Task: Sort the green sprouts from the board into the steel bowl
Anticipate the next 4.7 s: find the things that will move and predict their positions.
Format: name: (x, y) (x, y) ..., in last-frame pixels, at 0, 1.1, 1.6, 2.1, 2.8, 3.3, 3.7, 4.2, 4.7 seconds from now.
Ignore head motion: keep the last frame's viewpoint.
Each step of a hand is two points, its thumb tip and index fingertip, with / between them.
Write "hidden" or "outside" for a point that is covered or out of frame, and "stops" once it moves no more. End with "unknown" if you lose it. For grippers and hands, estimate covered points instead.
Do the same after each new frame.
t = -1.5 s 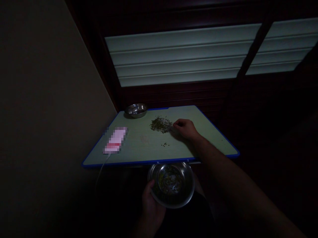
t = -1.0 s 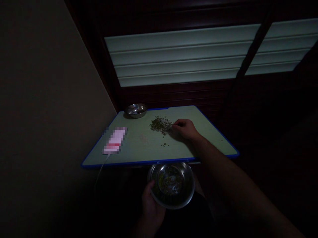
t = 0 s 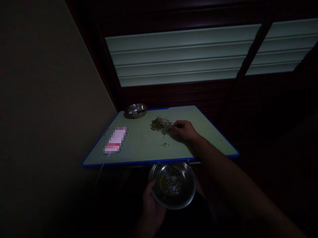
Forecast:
clear plastic spoon: (167, 130) (166, 132) (167, 129) (167, 129) (164, 132) (162, 138) (163, 143) (168, 139) (164, 148)
right hand: (172, 128)/(172, 129) (171, 129)/(170, 130) (172, 128)/(173, 129) (172, 128)/(173, 129) (170, 130)/(169, 130) (167, 135)/(166, 133) (167, 141)/(165, 138) (173, 142)/(176, 137) (169, 150)/(171, 145)

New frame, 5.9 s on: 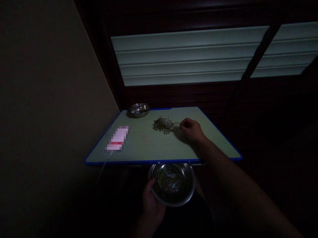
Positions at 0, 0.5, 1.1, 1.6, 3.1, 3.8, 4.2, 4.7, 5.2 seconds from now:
clear plastic spoon: (173, 125) (170, 129) (168, 133) (172, 131) (173, 131) (172, 131) (171, 131) (168, 134) (169, 133)
right hand: (180, 127)/(180, 127) (176, 130)/(175, 130) (173, 132)/(172, 132) (176, 130)/(177, 132) (178, 131)/(179, 132) (176, 131)/(178, 132) (175, 131)/(176, 132) stops

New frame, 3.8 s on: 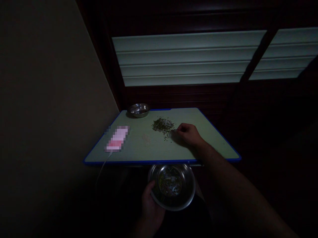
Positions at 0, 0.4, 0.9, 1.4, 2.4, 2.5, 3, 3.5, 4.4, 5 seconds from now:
clear plastic spoon: (172, 132) (172, 131) (168, 134) (169, 133) (169, 134) (168, 134) (168, 134) (166, 134) (163, 140) (165, 146)
right hand: (177, 131)/(178, 133) (176, 131)/(176, 132) (174, 132)/(175, 133) (174, 132)/(175, 133) (174, 132)/(175, 133) (174, 132)/(174, 133) (173, 132)/(174, 133) (172, 132)/(172, 133) (168, 137)/(167, 135) (169, 145)/(171, 143)

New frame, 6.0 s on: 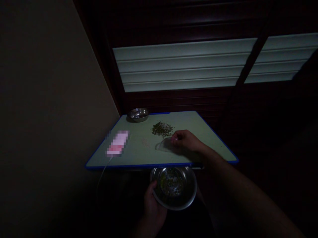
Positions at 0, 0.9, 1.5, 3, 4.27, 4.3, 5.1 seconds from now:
clear plastic spoon: (161, 145) (173, 132) (166, 138) stops
right hand: (172, 144)/(173, 142) (178, 132)/(177, 132) (171, 136)/(172, 138) stops

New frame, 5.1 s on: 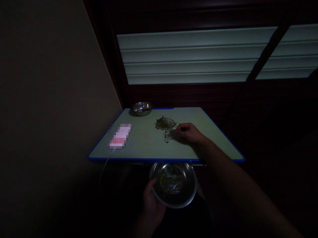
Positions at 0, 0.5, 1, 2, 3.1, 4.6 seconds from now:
clear plastic spoon: (170, 134) (170, 137) (170, 135) (169, 137) (167, 139) (165, 152)
right hand: (175, 134)/(177, 134) (175, 136)/(177, 136) (175, 135)/(176, 135) (174, 135)/(176, 135) (172, 138)/(173, 137) (173, 154)/(173, 152)

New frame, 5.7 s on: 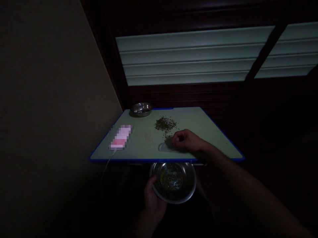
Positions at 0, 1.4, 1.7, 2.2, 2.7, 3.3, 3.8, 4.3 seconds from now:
clear plastic spoon: (163, 145) (166, 149) (166, 150) (167, 139) (171, 136) (171, 136) (166, 139) (163, 144)
right hand: (173, 146)/(174, 145) (171, 148)/(174, 147) (174, 151)/(174, 149) (174, 139)/(176, 140) (177, 136)/(179, 138) (175, 136)/(178, 137) (172, 139)/(176, 140) (168, 145)/(171, 144)

